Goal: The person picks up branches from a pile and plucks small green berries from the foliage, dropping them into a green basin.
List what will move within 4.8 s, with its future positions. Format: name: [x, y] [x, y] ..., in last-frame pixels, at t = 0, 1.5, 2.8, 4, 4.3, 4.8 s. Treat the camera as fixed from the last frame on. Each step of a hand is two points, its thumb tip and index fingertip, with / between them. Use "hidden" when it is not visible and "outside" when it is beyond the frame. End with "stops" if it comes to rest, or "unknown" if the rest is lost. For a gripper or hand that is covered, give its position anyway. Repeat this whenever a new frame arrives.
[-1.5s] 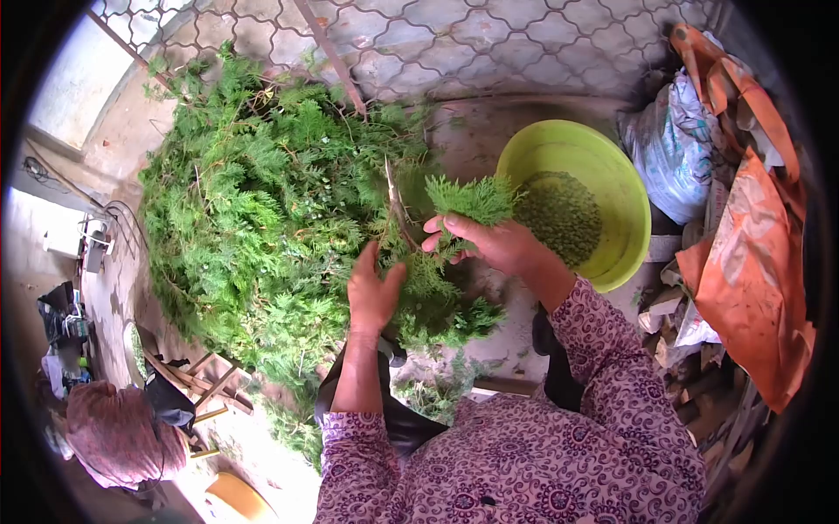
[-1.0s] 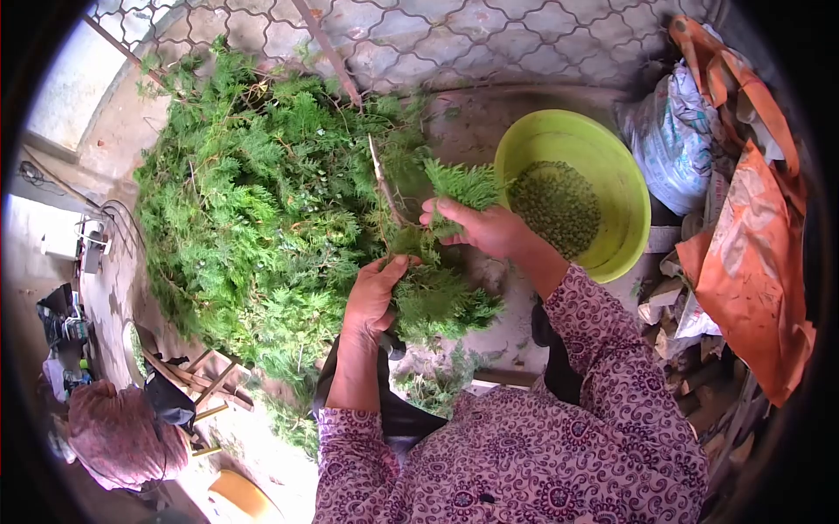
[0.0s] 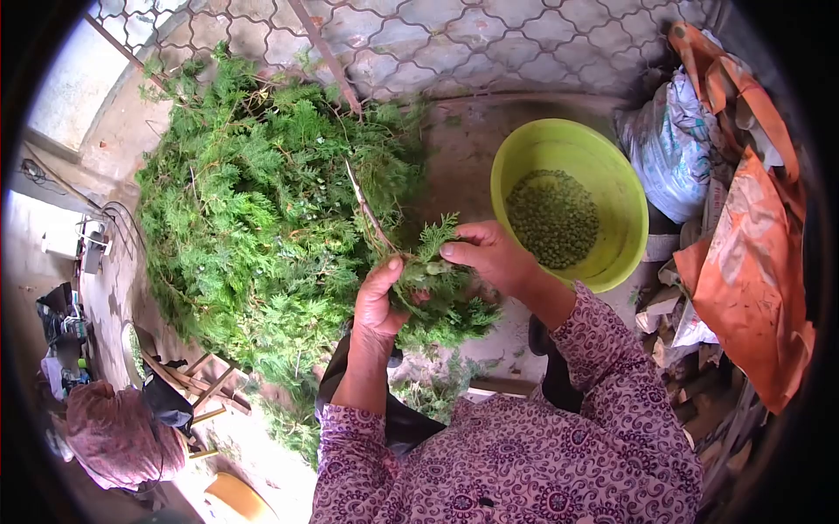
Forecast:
green cypress branch with a pale cut stem: [412, 266] [412, 265] [417, 266] [408, 262] [417, 272] [434, 275]
left hand: [396, 256]/[412, 254] [424, 259]/[428, 254] [425, 267]/[425, 252] [412, 256]/[411, 247] [438, 285]/[439, 268] [483, 346]/[483, 337]
right hand: [446, 255]/[437, 257] [434, 276]/[438, 259] [447, 274]/[451, 274] [477, 297]/[472, 294] [539, 196]/[543, 169] [452, 217]/[444, 200]

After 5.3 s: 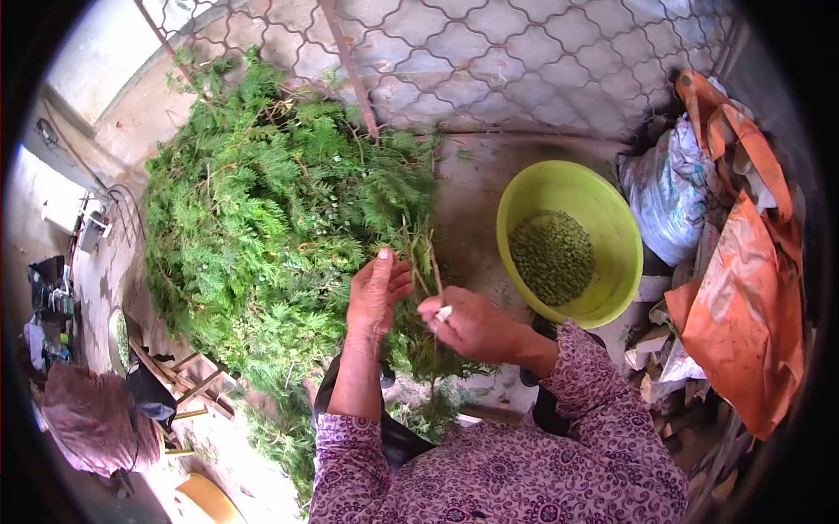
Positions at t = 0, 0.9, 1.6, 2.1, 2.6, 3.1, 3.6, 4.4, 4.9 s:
green cypress branch with a pale cut stem: [413, 255] [376, 248] [379, 255] [409, 270] [434, 284] [433, 287] [446, 293] [462, 295] [459, 326]
left hand: [386, 251]/[397, 258] [366, 259]/[366, 235] [359, 236]/[370, 242] [407, 262]/[406, 268] [443, 282]/[450, 278] [445, 289]/[451, 286] [454, 288]/[462, 287] [473, 289]/[480, 293] [466, 324]/[476, 317]
right hand: [433, 323]/[428, 311] [398, 364]/[393, 356] [398, 396]/[377, 374] [504, 222]/[491, 222] [470, 248]/[461, 231] [482, 247]/[471, 234] [477, 231]/[471, 229] [493, 226]/[486, 226] [528, 208]/[524, 208]

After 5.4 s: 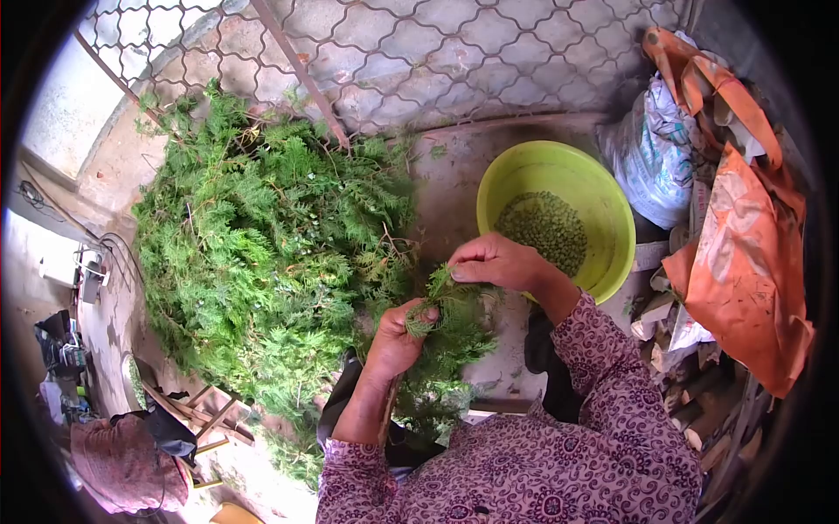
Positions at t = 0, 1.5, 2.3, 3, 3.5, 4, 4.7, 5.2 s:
green cypress branch with a pale cut stem: [435, 325] [426, 315] [402, 295] [407, 290] [391, 293] [373, 283] [379, 292] [420, 312]
left hand: [439, 315]/[445, 319] [423, 308]/[416, 305] [392, 296]/[416, 305] [404, 283]/[416, 289] [380, 273]/[391, 273] [345, 259]/[366, 250] [335, 258]/[365, 248] [357, 279]/[354, 267]
right hand: [458, 282]/[450, 285] [466, 260]/[456, 267] [512, 197]/[511, 198] [437, 275]/[440, 278] [519, 210]/[512, 203] [522, 214]/[523, 211] [401, 385]/[395, 376] [424, 300]/[418, 297]

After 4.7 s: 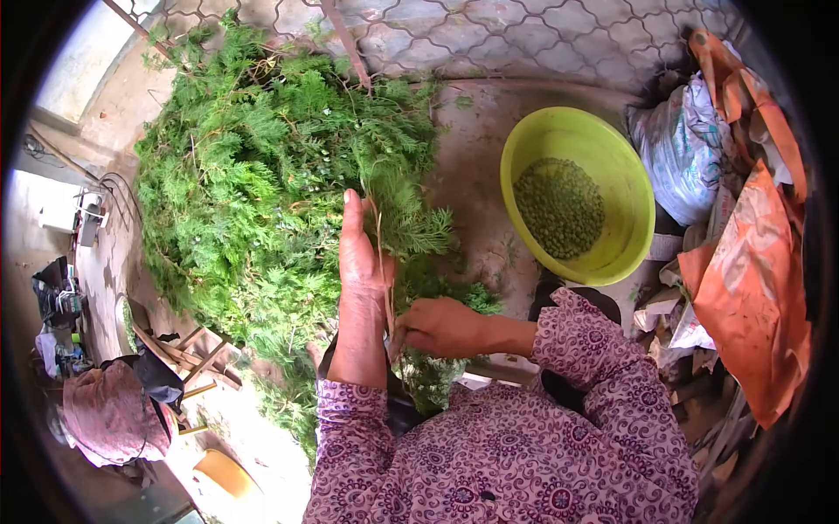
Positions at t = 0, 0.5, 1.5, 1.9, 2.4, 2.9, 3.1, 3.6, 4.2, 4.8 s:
green cypress branch with a pale cut stem: [396, 236] [439, 262] [377, 226] [341, 228] [343, 228] [351, 223] [360, 215] [424, 231] [411, 233] [419, 236]
left hand: [351, 193]/[384, 185] [374, 218]/[371, 205] [411, 232]/[409, 237] [358, 231]/[371, 230] [335, 244]/[360, 248] [347, 239]/[366, 243] [372, 226]/[377, 220] [377, 254]/[374, 248] [443, 274]/[436, 239] [442, 250]/[437, 265]
right hand: [408, 341]/[401, 331] [446, 250]/[439, 246] [488, 187]/[476, 192] [492, 196]/[484, 195] [477, 196]/[472, 174] [475, 238]/[474, 234] [467, 252]/[466, 254] [465, 232]/[463, 236] [431, 263]/[431, 262] [464, 239]/[465, 204]

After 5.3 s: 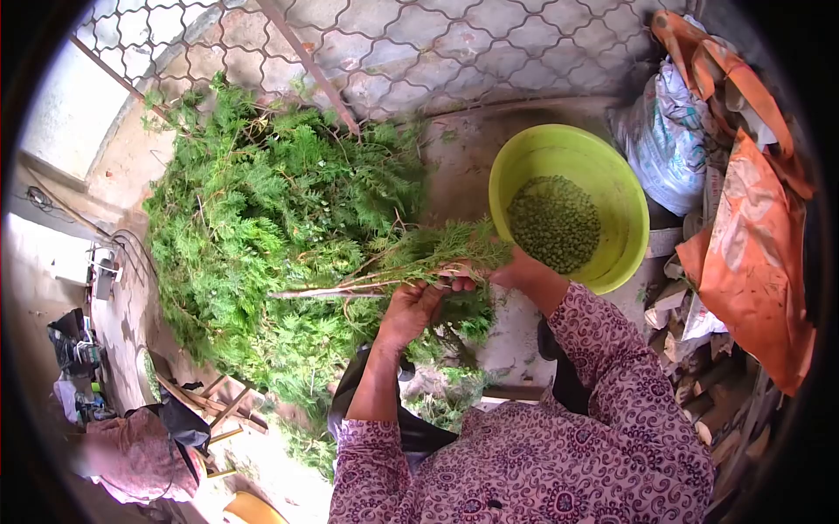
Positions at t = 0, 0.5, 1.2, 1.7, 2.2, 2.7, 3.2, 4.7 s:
green cypress branch with a pale cut stem: [413, 271] [412, 287] [420, 285] [407, 290] [402, 280] [399, 283] [413, 283] [419, 268]
left hand: [446, 281]/[451, 289] [445, 293]/[451, 291] [430, 289]/[435, 288] [392, 272]/[402, 271] [389, 273]/[403, 266] [388, 272]/[395, 269] [445, 309]/[431, 276] [445, 296]/[440, 285]
right hand: [456, 282]/[444, 252] [471, 282]/[463, 243] [468, 256]/[461, 232] [463, 295]/[446, 284] [439, 293]/[435, 289] [451, 306]/[443, 297] [462, 274]/[449, 266] [421, 298]/[412, 282]

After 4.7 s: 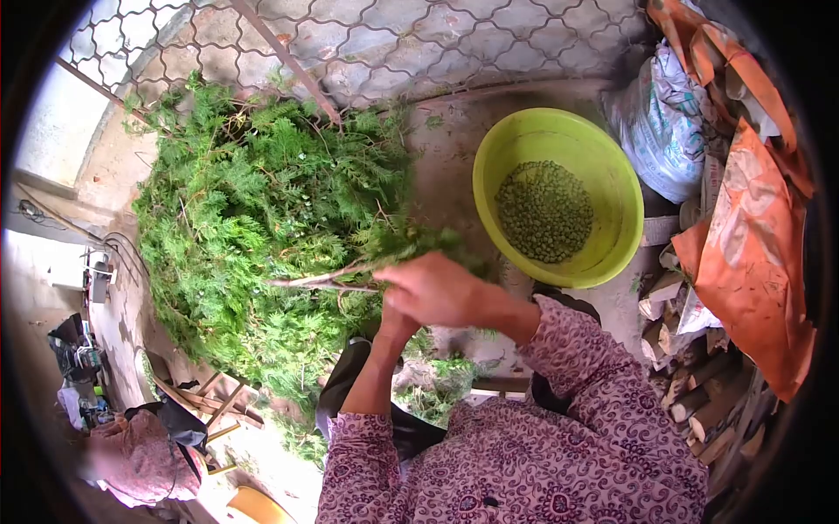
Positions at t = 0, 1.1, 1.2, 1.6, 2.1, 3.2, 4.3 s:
green cypress branch with a pale cut stem: [393, 269] [393, 277] [393, 277] [387, 271] [400, 293] [394, 279] [352, 271]
left hand: [424, 294]/[419, 283] [438, 297]/[443, 302] [438, 297]/[443, 302] [429, 291]/[432, 303] [419, 312]/[424, 293] [408, 292]/[421, 287] [322, 281]/[337, 263]
right hand: [391, 304]/[383, 286] [427, 263]/[416, 243] [427, 270]/[416, 251] [420, 242]/[424, 242] [453, 190]/[450, 193] [419, 232]/[422, 244] [430, 302]/[407, 263]

